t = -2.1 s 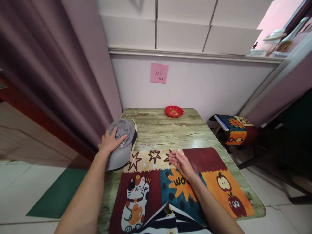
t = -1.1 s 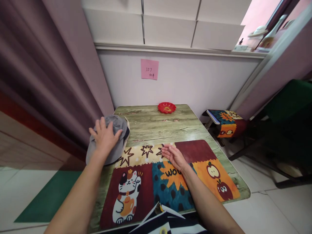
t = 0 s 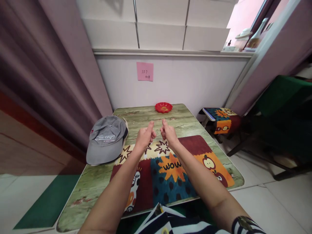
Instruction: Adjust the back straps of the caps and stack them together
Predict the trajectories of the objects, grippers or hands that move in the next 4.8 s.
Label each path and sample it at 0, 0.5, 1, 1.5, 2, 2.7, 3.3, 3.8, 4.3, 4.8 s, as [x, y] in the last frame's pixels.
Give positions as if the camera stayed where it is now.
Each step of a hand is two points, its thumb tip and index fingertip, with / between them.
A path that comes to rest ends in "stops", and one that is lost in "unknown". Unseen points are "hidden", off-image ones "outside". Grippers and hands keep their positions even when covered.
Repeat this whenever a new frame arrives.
gray baseball cap: [106, 138] [106, 138] [106, 138] [106, 138] [109, 139] [116, 129] [163, 126] [156, 136] stops
left hand: [152, 123]/[155, 136] [145, 115]/[156, 132] [148, 120]/[156, 136] [143, 144]/[142, 146] [102, 129]/[93, 129] [113, 115]/[111, 116] [148, 126]/[148, 126] [141, 142]/[144, 138] [156, 142]/[157, 138] [156, 138]/[158, 134]

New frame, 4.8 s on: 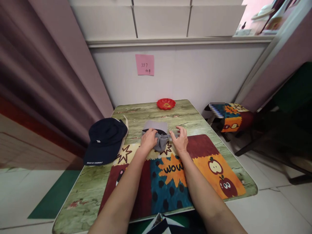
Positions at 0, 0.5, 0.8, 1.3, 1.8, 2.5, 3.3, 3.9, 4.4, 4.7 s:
gray baseball cap: [157, 136] [157, 135] [157, 136] [154, 134] [152, 134] stops
left hand: [156, 138]/[158, 133] [156, 141]/[158, 138] [153, 136]/[151, 136] [150, 134]/[149, 133] [150, 135]/[150, 134] [156, 137]/[156, 131] [156, 137]/[156, 134] [152, 134]/[151, 130] stops
right hand: [171, 132]/[175, 127] [169, 133]/[168, 136] [170, 132]/[172, 132] [168, 126]/[168, 127] [157, 134]/[157, 136] [158, 132]/[161, 136] [158, 133]/[160, 138] [157, 132]/[156, 136] [156, 133]/[156, 137] [155, 134]/[156, 138]

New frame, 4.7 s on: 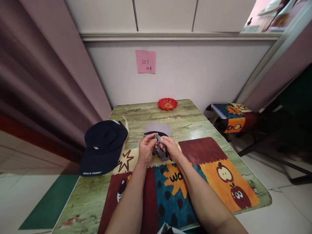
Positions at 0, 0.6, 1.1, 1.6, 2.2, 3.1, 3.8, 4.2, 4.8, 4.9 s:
right hand: [160, 139]/[161, 143] [160, 139]/[160, 143] [161, 139]/[161, 141] [161, 138]/[161, 141] [162, 138]/[163, 140] [163, 139]/[160, 138] [163, 144]/[163, 143] [166, 142]/[165, 142] stops

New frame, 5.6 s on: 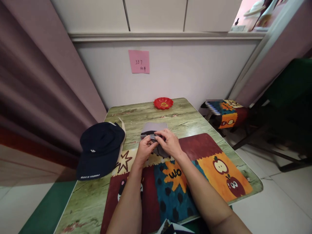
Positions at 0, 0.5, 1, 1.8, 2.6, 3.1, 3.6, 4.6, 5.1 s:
left hand: [159, 142]/[157, 143] [158, 143]/[157, 138] [158, 143]/[156, 141] [157, 144]/[155, 141] [158, 145]/[155, 141] [157, 145]/[154, 140] [153, 141]/[150, 139] [155, 141]/[153, 143] [150, 140]/[148, 141]
right hand: [157, 137]/[155, 134] [160, 136]/[160, 137] [161, 138]/[162, 139] [161, 140]/[160, 143] [161, 142]/[158, 142] [159, 144]/[155, 140] [160, 143]/[156, 139] [160, 143]/[156, 138] [156, 144]/[157, 135]

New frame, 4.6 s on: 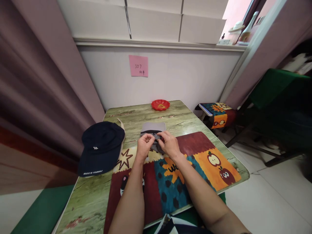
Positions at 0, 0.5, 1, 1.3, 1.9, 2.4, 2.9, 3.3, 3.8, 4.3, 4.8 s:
left hand: [155, 138]/[153, 139] [150, 137]/[148, 138] [150, 136]/[147, 139] [150, 136]/[147, 138] [154, 137]/[154, 137] [154, 137]/[154, 139] [155, 138]/[155, 140] [148, 135]/[149, 137] [145, 136]/[147, 138] [141, 141]/[141, 131] [145, 135]/[145, 132]
right hand: [160, 140]/[156, 135] [156, 141]/[157, 132] [160, 137]/[160, 137] [162, 136]/[160, 139] [161, 137]/[160, 138] [156, 140]/[156, 134] [156, 140]/[155, 138] [160, 140]/[161, 137] [168, 134]/[167, 138] [171, 135]/[166, 128] [171, 130]/[168, 129]

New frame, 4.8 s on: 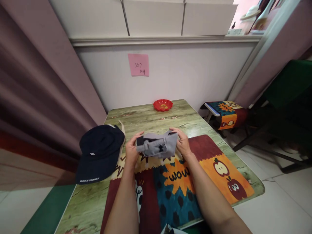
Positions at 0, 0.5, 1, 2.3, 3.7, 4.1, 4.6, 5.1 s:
gray baseball cap: [157, 144] [157, 140] [158, 145] [185, 121] [189, 122] stops
left hand: [144, 140]/[144, 137] [142, 134]/[144, 133] [146, 141]/[144, 138] [146, 141]/[148, 140] [155, 146]/[153, 145] [154, 148]/[154, 147] [149, 144]/[148, 142] [103, 135]/[98, 136]
right hand: [173, 135]/[169, 134] [171, 131]/[173, 137] [175, 132]/[170, 134] [193, 131]/[196, 131] [199, 133]/[201, 132] [198, 132]/[201, 134] [198, 134]/[203, 136] [199, 136]/[203, 136]

